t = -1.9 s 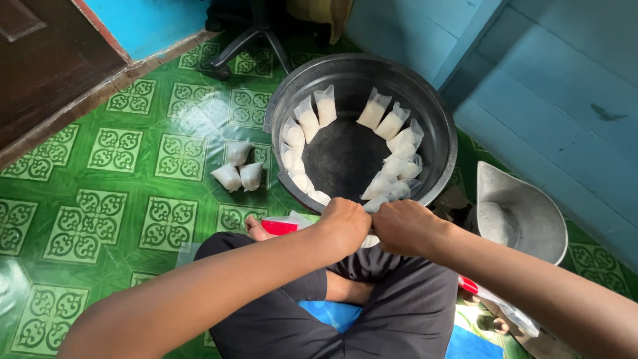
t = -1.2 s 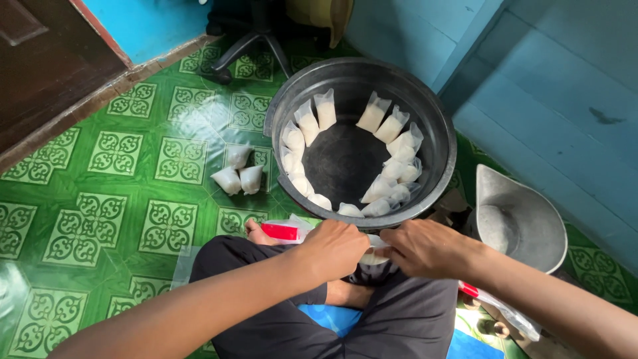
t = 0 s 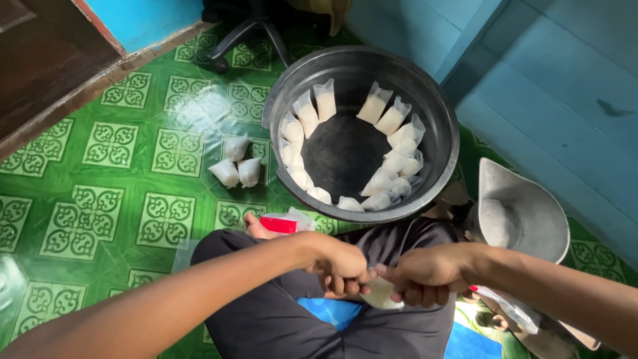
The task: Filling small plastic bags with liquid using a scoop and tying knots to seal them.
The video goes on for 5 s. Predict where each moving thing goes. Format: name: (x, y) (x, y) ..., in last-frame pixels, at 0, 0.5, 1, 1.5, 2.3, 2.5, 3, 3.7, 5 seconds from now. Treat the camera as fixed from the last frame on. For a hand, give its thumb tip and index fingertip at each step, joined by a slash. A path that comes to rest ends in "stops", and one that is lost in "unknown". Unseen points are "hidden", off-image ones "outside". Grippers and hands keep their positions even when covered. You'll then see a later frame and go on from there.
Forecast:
small plastic bag of white liquid: (382, 293) (377, 279) (379, 255) (383, 230) (505, 264) (571, 283) (418, 219) (438, 258) (401, 232)
left hand: (377, 276)/(364, 295) (372, 267)/(372, 280) (374, 247)/(374, 261) (379, 231)/(379, 232) (512, 252)/(501, 254) (545, 293)/(529, 285) (391, 200)/(374, 205) (430, 220)/(401, 224) (380, 208)/(366, 220)
right hand: (376, 266)/(399, 302) (381, 254)/(395, 278) (386, 248)/(392, 263) (390, 239)/(395, 240) (442, 276)/(436, 284) (471, 276)/(487, 274) (447, 194)/(439, 184) (460, 226)/(476, 239) (425, 206)/(412, 196)

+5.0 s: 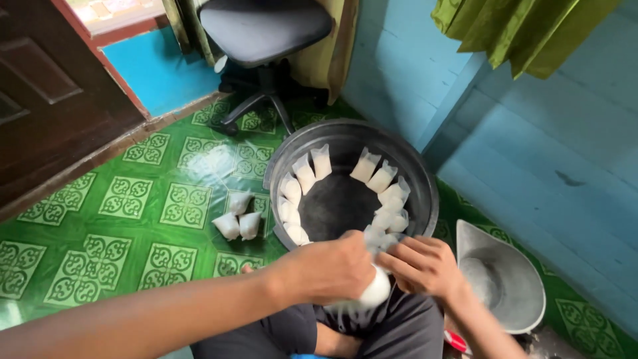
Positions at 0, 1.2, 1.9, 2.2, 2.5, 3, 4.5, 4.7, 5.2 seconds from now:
small plastic bag of white liquid: (373, 287) (347, 261) (346, 265) (348, 266) (349, 268) stops
left hand: (357, 266)/(345, 276) (337, 254)/(344, 264) (346, 258)/(349, 255) (346, 256)/(325, 242) (349, 258)/(347, 258) (352, 263)/(350, 260) (349, 268)/(348, 259) (352, 260)/(357, 258) (350, 257)/(345, 260)
right hand: (390, 265)/(382, 256) (359, 252)/(363, 265) (355, 265)/(349, 257) (357, 257)/(359, 248) (355, 258)/(362, 255) (357, 262)/(350, 257) (354, 264)/(359, 270) (355, 265)/(359, 269) (356, 263)/(357, 264)

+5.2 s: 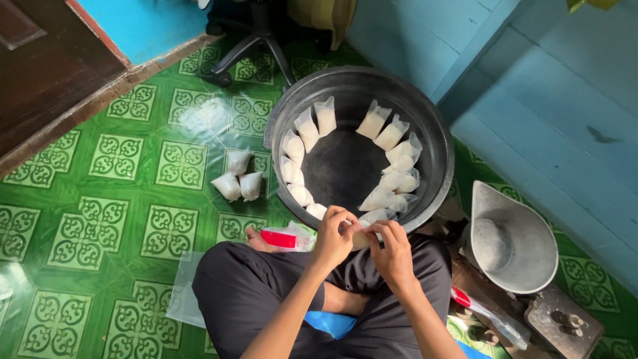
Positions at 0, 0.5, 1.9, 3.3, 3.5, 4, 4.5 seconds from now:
left hand: (360, 222)/(355, 225) (350, 223)/(348, 228) (359, 228)/(352, 237) (367, 228)/(362, 223) (369, 228)/(365, 219) (365, 230)/(362, 206) (366, 234)/(365, 210)
right hand: (367, 229)/(369, 231) (379, 235)/(381, 240) (382, 234)/(381, 239) (366, 222)/(370, 227) (371, 222)/(370, 229) (369, 222)/(367, 222) (378, 226)/(370, 228)

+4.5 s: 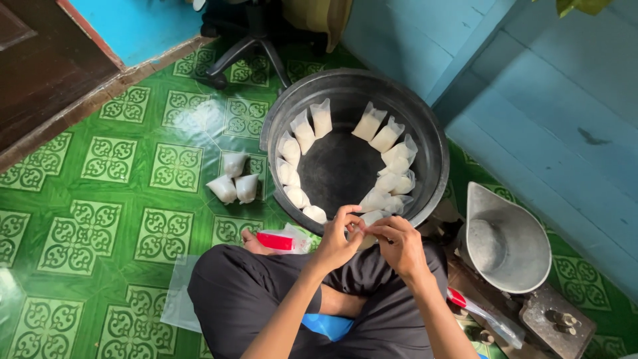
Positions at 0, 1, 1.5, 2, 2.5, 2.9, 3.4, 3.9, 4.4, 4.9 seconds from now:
small plastic bag of white liquid: (367, 238) (359, 238) (359, 239) (360, 234) (360, 238) (358, 235) (387, 232) (371, 176) (258, 189) (230, 175)
left hand: (362, 236)/(361, 211) (366, 230)/(359, 230) (351, 228)/(352, 229) (351, 224)/(350, 223) (362, 225)/(351, 228) (368, 245)/(358, 217) (397, 259)/(381, 222) (292, 250)/(280, 230) (224, 257)/(210, 249) (223, 247)/(218, 244)
right hand: (374, 228)/(367, 229) (367, 233)/(369, 235) (364, 233)/(370, 236) (368, 237)/(372, 241) (370, 234)/(372, 243) (370, 233)/(372, 237) (391, 233)/(352, 232) (385, 175)/(378, 151) (259, 171)/(250, 181) (229, 186)/(236, 169)

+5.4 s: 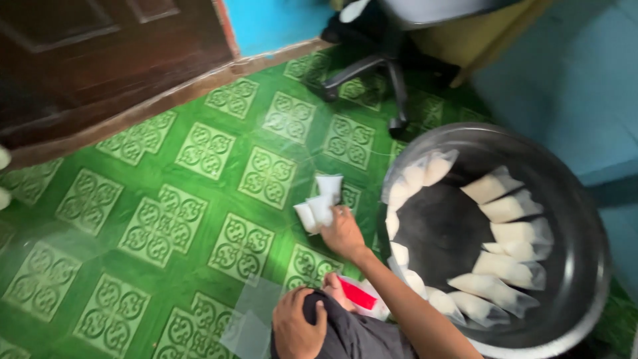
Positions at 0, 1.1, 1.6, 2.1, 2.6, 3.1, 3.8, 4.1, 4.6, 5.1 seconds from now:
small plastic bag of white liquid: (485, 287) (485, 287) (490, 289) (476, 284) (511, 287) outside outside outside outside outside
left hand: (321, 305)/(312, 291) (320, 302)/(316, 292) (315, 298)/(312, 290) (317, 298)/(314, 288) (324, 301)/(319, 291) outside outside outside outside outside
right hand: (322, 228)/(332, 208) (520, 304)/(515, 294) (505, 301)/(507, 282) (505, 297)/(496, 297) (531, 290)/(534, 305) outside outside outside outside outside

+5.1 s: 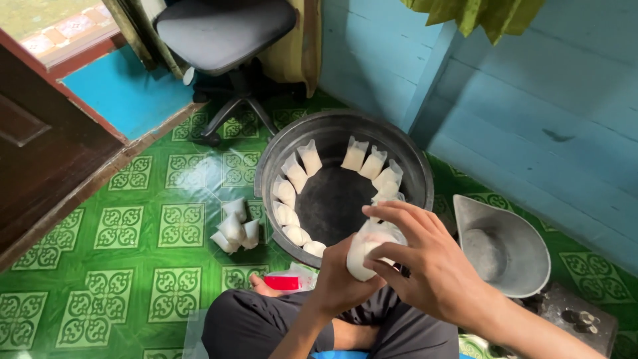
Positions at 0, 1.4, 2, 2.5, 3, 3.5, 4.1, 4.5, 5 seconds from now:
small plastic bag of white liquid: (371, 251) (367, 292) (375, 319) (371, 279) (357, 264) (369, 281) (345, 267) (354, 271) (350, 283)
left hand: (385, 270)/(381, 246) (393, 302)/(382, 306) (397, 328)/(387, 321) (397, 298)/(381, 294) (379, 277)/(337, 256) (378, 327)/(368, 243) (367, 282)/(358, 252) (380, 287)/(360, 284) (379, 295)/(367, 292)
right hand: (367, 266)/(373, 260) (360, 275)/(388, 267) (372, 308)/(410, 294) (379, 302)/(375, 249) (394, 284)/(366, 260) (383, 328)/(366, 316) (402, 248)/(361, 225) (369, 255)/(367, 238) (335, 268)/(372, 263)

